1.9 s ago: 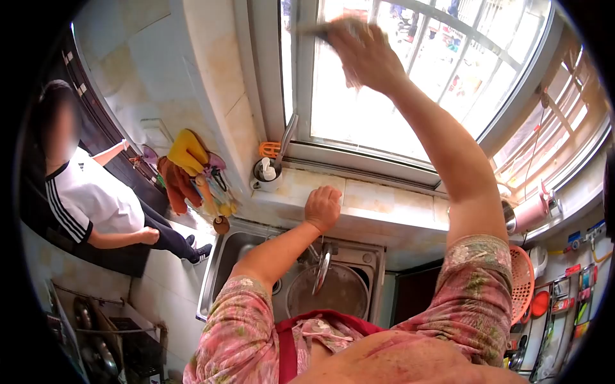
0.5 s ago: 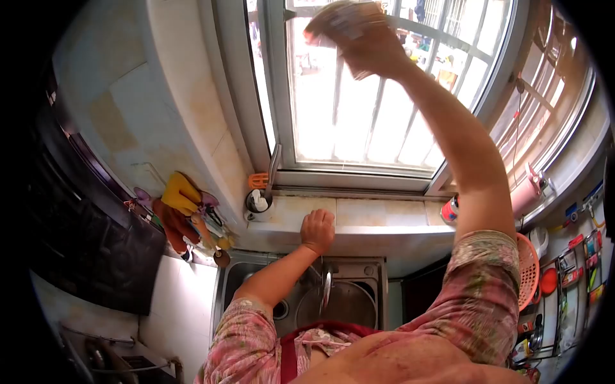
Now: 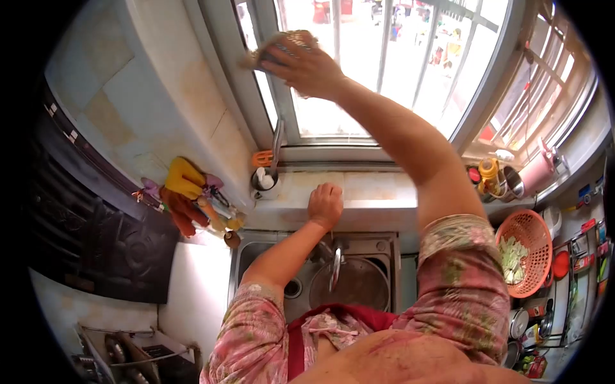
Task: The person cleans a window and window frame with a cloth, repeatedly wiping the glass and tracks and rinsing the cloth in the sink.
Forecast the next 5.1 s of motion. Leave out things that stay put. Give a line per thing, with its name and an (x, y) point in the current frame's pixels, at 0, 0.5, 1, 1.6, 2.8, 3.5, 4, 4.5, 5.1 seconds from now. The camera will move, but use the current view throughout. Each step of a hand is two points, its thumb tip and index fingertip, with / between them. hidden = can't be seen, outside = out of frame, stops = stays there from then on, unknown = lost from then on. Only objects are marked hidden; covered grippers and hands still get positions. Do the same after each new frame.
blue and grey cleaning cloth: (281, 52) (348, 100) (429, 137) (356, 301) (339, 300) (338, 306) (336, 309) (348, 310) (344, 308)
left hand: (338, 197)/(339, 193) (338, 197)/(340, 193) (335, 198)/(336, 194) (302, 284)/(303, 280) (333, 304)/(333, 304) (333, 301)/(337, 300) (336, 301)/(336, 298) (339, 302)/(340, 301) (270, 303)/(263, 303)
right hand: (295, 62)/(287, 45) (334, 104)/(340, 87) (412, 143)/(418, 134) (363, 291)/(365, 281) (350, 308)/(351, 306) (341, 297)/(342, 301) (336, 307)/(334, 310) (355, 299)/(356, 300) (350, 313)/(353, 313)

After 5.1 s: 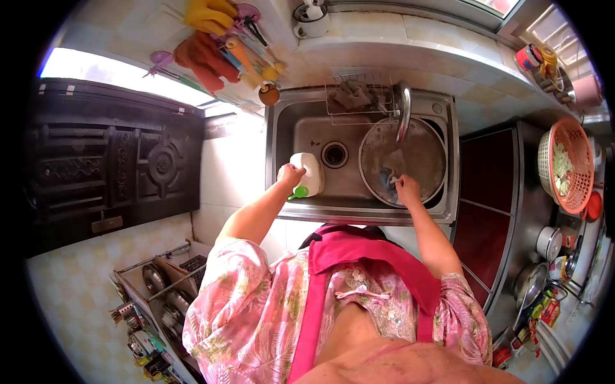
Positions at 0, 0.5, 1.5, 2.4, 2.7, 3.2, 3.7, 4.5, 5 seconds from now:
blue and grey cleaning cloth: (390, 175) (393, 174) (385, 175) (371, 175) (384, 172) (378, 171) (327, 163) (321, 138) (265, 61)
white detergent jug with green pump: (306, 175) (311, 149) (350, 3) (182, 48) stops
left hand: (305, 172)/(297, 173) (314, 125)/(311, 124) outside (380, 163)/(379, 163) (381, 165)/(380, 161) (378, 158)/(379, 160) (335, 135)/(347, 145) (297, 130)/(309, 136) (227, 65)/(250, 57)
right hand: (397, 182)/(400, 182) (403, 181)/(407, 182) (399, 179)/(403, 180) (364, 170)/(360, 171) (394, 159)/(386, 157) (377, 169)/(376, 170) (323, 175)/(319, 166) (344, 124)/(338, 125) (320, 9)/(306, 12)

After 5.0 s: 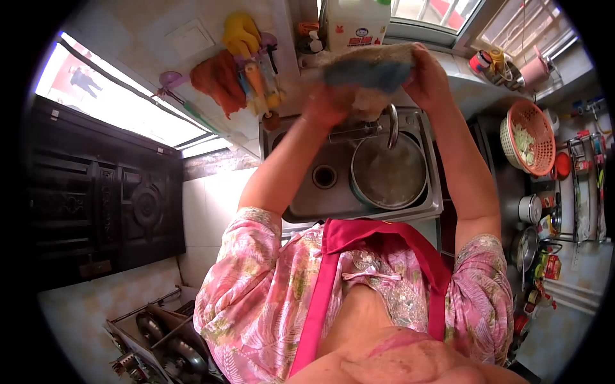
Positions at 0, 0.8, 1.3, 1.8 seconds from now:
blue and grey cleaning cloth: (369, 71) (383, 11) (384, 11) hidden
left hand: (338, 65)/(358, 64) outside outside unknown
right hand: (413, 47)/(406, 46) outside outside unknown

